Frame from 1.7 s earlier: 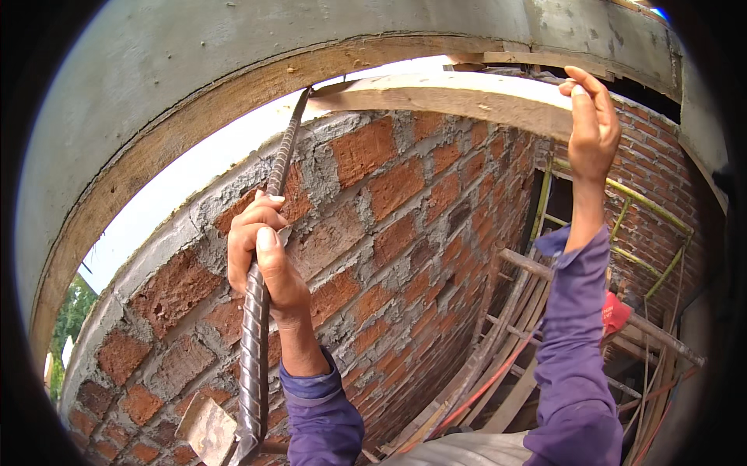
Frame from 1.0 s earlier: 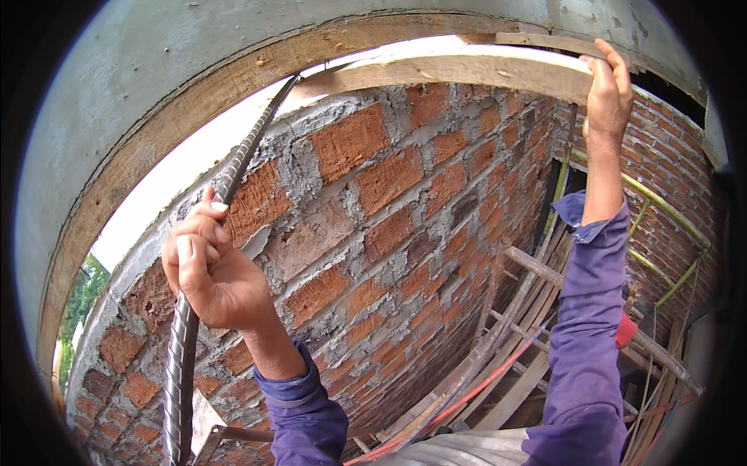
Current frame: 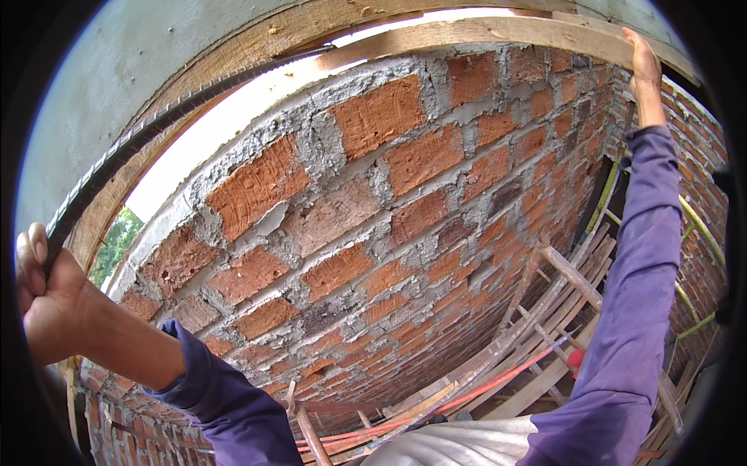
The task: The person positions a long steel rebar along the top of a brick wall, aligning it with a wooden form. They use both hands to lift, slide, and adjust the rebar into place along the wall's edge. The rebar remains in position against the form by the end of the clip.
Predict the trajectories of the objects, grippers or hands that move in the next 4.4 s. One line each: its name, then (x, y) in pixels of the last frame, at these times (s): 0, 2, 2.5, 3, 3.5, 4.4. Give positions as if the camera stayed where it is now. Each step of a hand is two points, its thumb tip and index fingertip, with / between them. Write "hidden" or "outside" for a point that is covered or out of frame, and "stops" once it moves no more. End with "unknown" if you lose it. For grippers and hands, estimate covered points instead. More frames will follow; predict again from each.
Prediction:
steel rebar pry bar: (152, 128) (154, 147) (245, 174) (246, 182) (269, 258) (204, 264)
short wooden plank: (490, 29) (493, 43) (497, 45) (499, 49) (506, 68) (508, 59)
right hand: (632, 31)/(625, 27) (637, 61)/(621, 49) (637, 62)/(622, 51) (646, 78)/(632, 64) (669, 141)/(671, 95) (653, 80)/(650, 80)

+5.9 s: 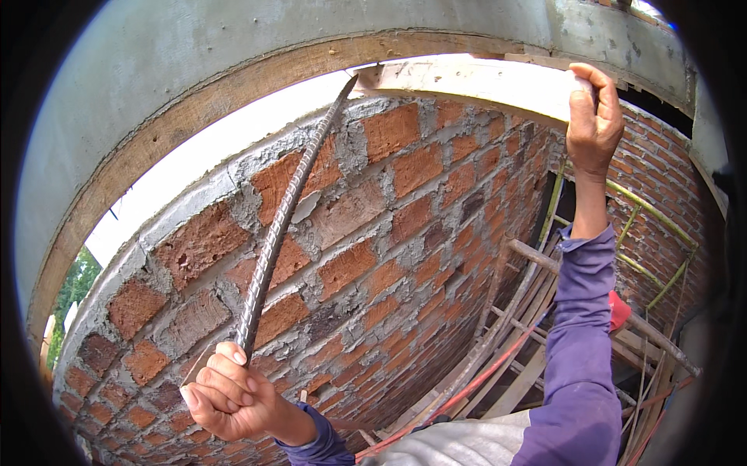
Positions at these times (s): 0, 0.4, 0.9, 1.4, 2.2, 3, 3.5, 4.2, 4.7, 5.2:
steel rebar pry bar: (285, 212) (290, 210) (295, 204) (291, 232) (284, 224) (284, 207) (296, 196) (265, 186) hidden hidden
short wooden plank: (484, 82) (492, 76) (489, 82) (468, 100) (481, 80) (552, 105) (562, 106) (624, 251) (533, 396) (537, 452)
left hand: (185, 393)/(226, 413) (198, 403)/(240, 418) (207, 414)/(248, 425) (236, 420)/(275, 428) (192, 420)/(236, 435) (187, 425)/(223, 429) (201, 438)/(241, 439) (167, 418)/(210, 423) (183, 391)/(204, 388) (275, 389)/(273, 377)
right hand: (577, 91)/(575, 72) (587, 87)/(588, 80) (552, 80)/(570, 94) (509, 106)/(542, 98) (535, 78)/(550, 71) (666, 161)/(681, 151) (515, 96)/(548, 91) (639, 283)/(645, 287) (552, 435)/(549, 446) outside

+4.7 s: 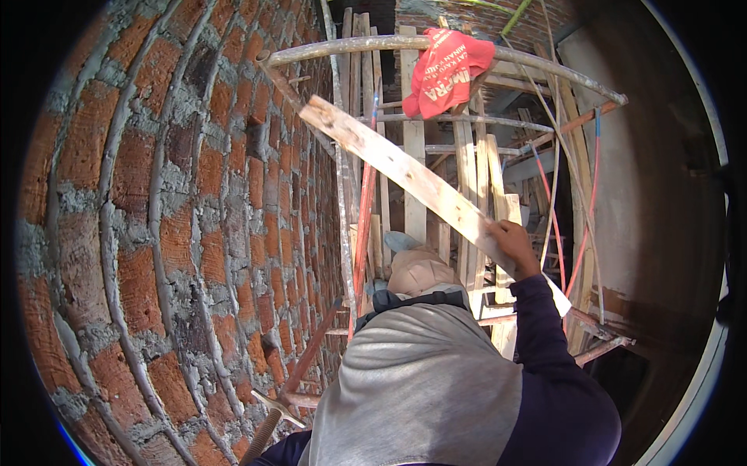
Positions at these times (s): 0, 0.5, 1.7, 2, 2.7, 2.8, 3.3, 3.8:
steel rebar pry bar: hidden hidden hidden (53, 347) (61, 293) (63, 235) (50, 224) (68, 171)
short wooden plank: (434, 193) (487, 239) hidden hidden hidden hidden hidden hidden
right hand: (489, 225)/(495, 233) (530, 262)/(538, 279) (333, 259)/(332, 247) (248, 303)/(237, 315) (163, 248)/(153, 297) (166, 232)/(154, 273) (171, 224)/(165, 244) (186, 174)/(195, 189)

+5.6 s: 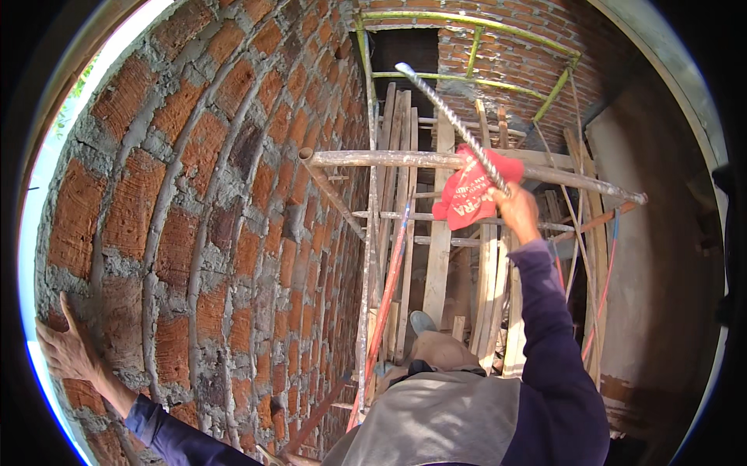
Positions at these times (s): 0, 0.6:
steel rebar pry bar: (467, 137) (466, 106)
right hand: (492, 199)/(502, 198) (493, 149)/(505, 154)

